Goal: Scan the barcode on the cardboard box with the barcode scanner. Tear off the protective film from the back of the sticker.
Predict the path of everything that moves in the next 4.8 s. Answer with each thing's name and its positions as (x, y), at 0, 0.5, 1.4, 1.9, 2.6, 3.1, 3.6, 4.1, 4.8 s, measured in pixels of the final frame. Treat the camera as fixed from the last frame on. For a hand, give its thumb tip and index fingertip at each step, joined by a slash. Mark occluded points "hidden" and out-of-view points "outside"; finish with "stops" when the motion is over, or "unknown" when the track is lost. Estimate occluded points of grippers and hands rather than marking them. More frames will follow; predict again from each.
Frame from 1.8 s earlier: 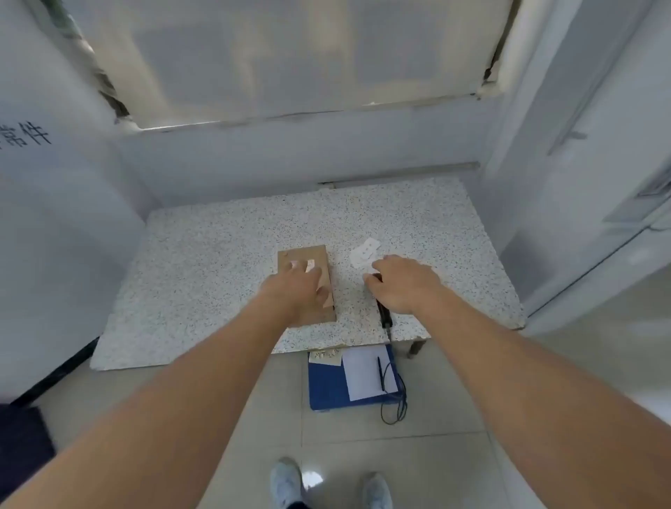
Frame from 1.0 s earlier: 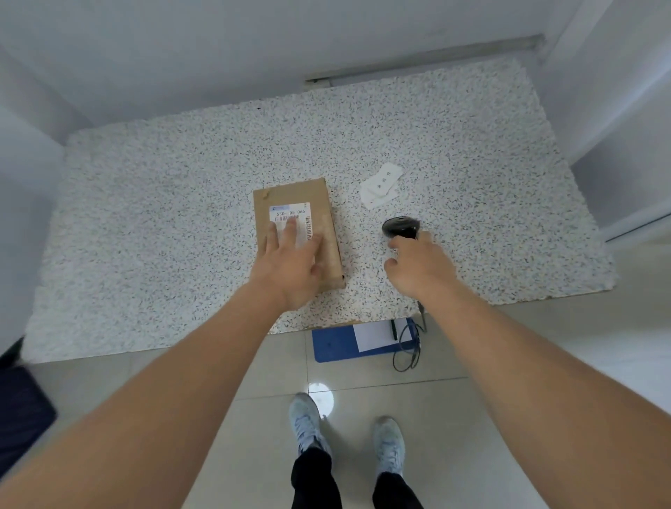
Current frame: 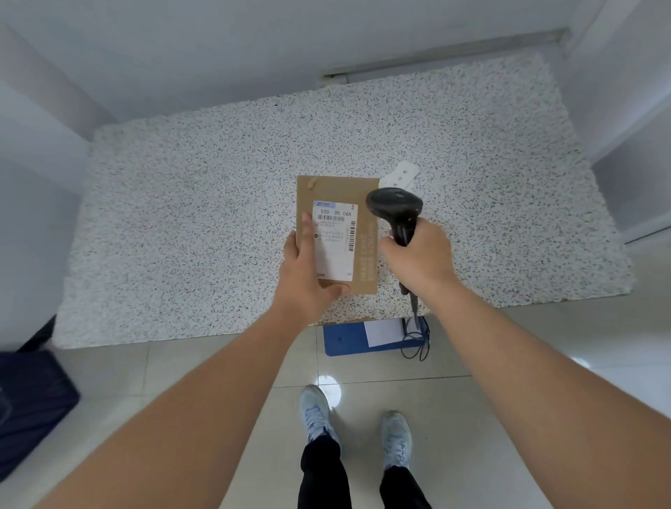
black barcode scanner: (402, 229) (386, 253) (377, 251) (379, 254) (421, 243) (424, 245) (422, 239) (420, 251) (420, 251)
left hand: (344, 290)/(299, 211) (354, 287)/(302, 214) (353, 280)/(300, 214) (355, 280)/(301, 212) (348, 271)/(294, 214) (353, 266)/(300, 204) (356, 250)/(331, 188) (377, 174)/(374, 159) (387, 165)/(376, 171)
right hand: (386, 240)/(396, 246) (372, 262)/(377, 270) (364, 271)/(372, 269) (367, 274)/(373, 272) (409, 250)/(419, 252) (408, 251)/(423, 247) (402, 222)/(443, 217) (417, 169)/(416, 162) (394, 167)/(404, 164)

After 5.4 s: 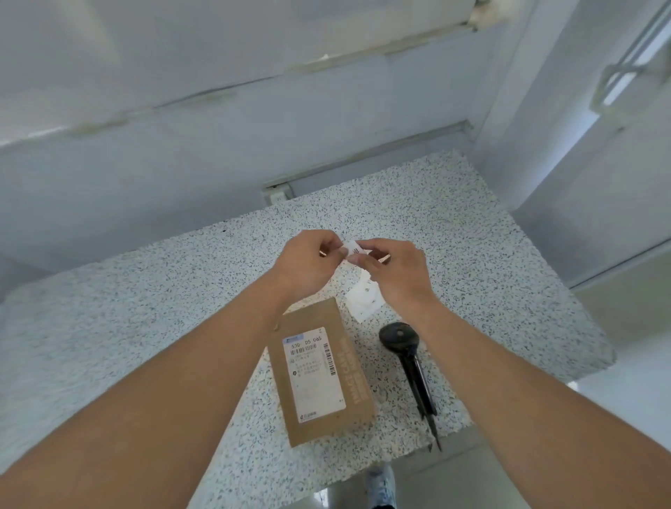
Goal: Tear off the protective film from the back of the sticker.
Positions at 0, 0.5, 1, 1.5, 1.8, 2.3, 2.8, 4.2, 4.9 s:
white sticker with printed characters: (352, 249) (340, 259) (287, 296) hidden hidden hidden hidden hidden hidden
left hand: (345, 246)/(343, 257) (316, 286)/(306, 291) (209, 369)/(227, 369) unknown
right hand: (349, 252)/(357, 242) (342, 259)/(357, 248) (280, 306)/(294, 308) unknown

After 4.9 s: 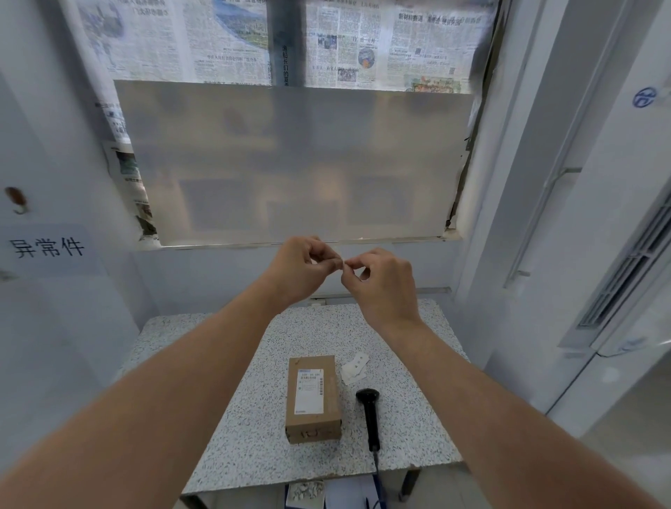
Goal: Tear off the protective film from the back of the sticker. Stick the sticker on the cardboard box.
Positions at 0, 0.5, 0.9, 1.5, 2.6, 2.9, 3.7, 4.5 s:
white sticker with printed characters: (344, 262) (343, 278) (338, 290) (316, 324) (312, 365) (312, 364) (309, 361) (301, 364)
translucent sticker backing film: hidden hidden (335, 289) (300, 331) (269, 376) (279, 384) stops
left hand: (339, 262)/(339, 266) (336, 276)/(339, 280) (331, 291)/(331, 297) (290, 333)/(280, 344) (268, 378)/(255, 386) (268, 374)/(261, 385) (304, 360)/(302, 364) (284, 362)/(278, 364)
right hand: (345, 263)/(348, 262) (343, 277)/(347, 281) (340, 289)/(344, 296) (327, 323)/(328, 329) (314, 368)/(318, 370) (314, 367)/(319, 369) (311, 371)/(312, 373) (312, 363)/(312, 364)

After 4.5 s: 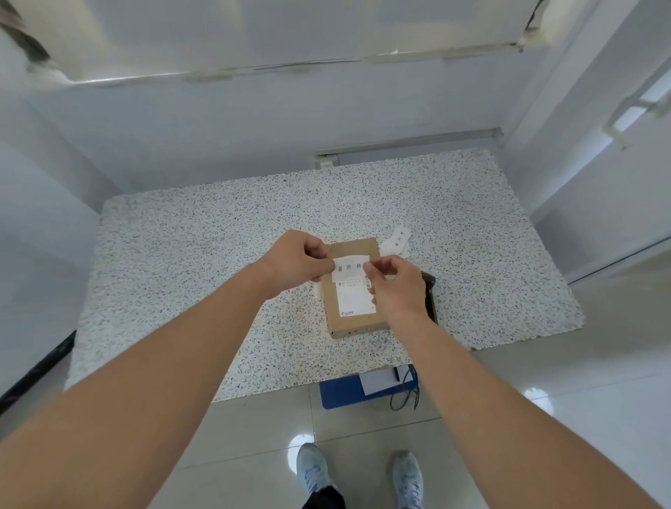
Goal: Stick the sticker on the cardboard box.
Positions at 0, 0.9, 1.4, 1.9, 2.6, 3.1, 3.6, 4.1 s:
white sticker with printed characters: (351, 267) (353, 247) stops
left hand: (327, 267)/(317, 269) (338, 249)/(336, 250) (335, 247)/(335, 247) (335, 246)/(336, 246) (335, 246)/(337, 246) (337, 247)/(332, 250) (341, 235)/(329, 249) (346, 250)/(326, 262)
right hand: (365, 263)/(368, 265) (374, 241)/(373, 242) (370, 246)/(369, 243) (370, 245)/(368, 243) (369, 246)/(362, 241) (366, 244)/(371, 241) (365, 234)/(374, 240) (356, 248)/(377, 246)

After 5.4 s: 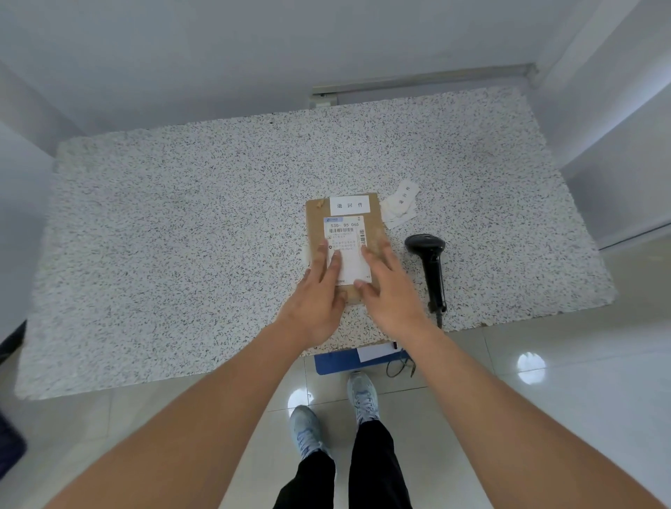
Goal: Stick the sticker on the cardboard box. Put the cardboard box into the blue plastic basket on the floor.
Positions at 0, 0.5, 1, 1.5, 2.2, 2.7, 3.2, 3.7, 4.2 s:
cardboard box with shipping label: (347, 248) (344, 227) (329, 130) hidden hidden hidden hidden hidden hidden
white sticker with printed characters: (350, 205) (349, 177) outside hidden hidden hidden hidden hidden hidden
left hand: (343, 289)/(334, 248) (331, 272)/(325, 224) (296, 213)/(286, 113) unknown
right hand: (357, 282)/(364, 247) (360, 274)/(368, 231) (334, 222)/(365, 125) unknown

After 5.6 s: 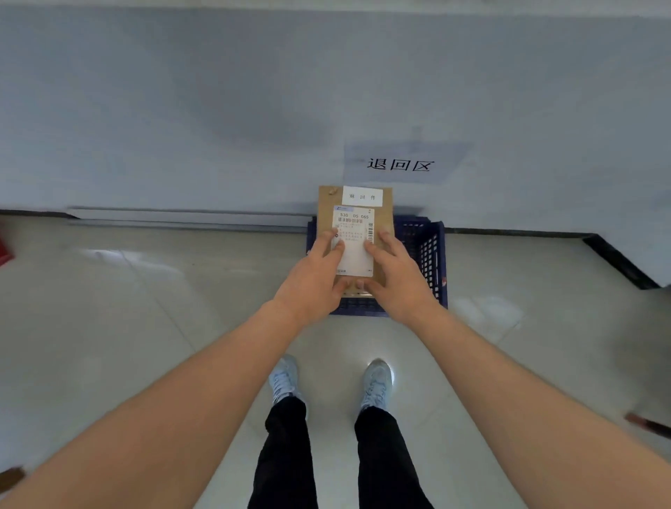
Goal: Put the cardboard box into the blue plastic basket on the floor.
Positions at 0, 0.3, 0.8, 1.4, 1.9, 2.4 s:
cardboard box with shipping label: (355, 240) (347, 259) stops
white sticker with printed characters: (362, 196) (352, 228) (350, 246) stops
left hand: (345, 280)/(335, 243) (338, 286)/(335, 259) (338, 287)/(338, 267) (337, 285)/(335, 258) (334, 284)/(332, 264) (341, 282)/(341, 265)
right hand: (363, 284)/(370, 243) (349, 293)/(354, 262) (350, 290)/(351, 267) (351, 286)/(348, 266) (350, 281)/(349, 266) (351, 271)/(352, 275)

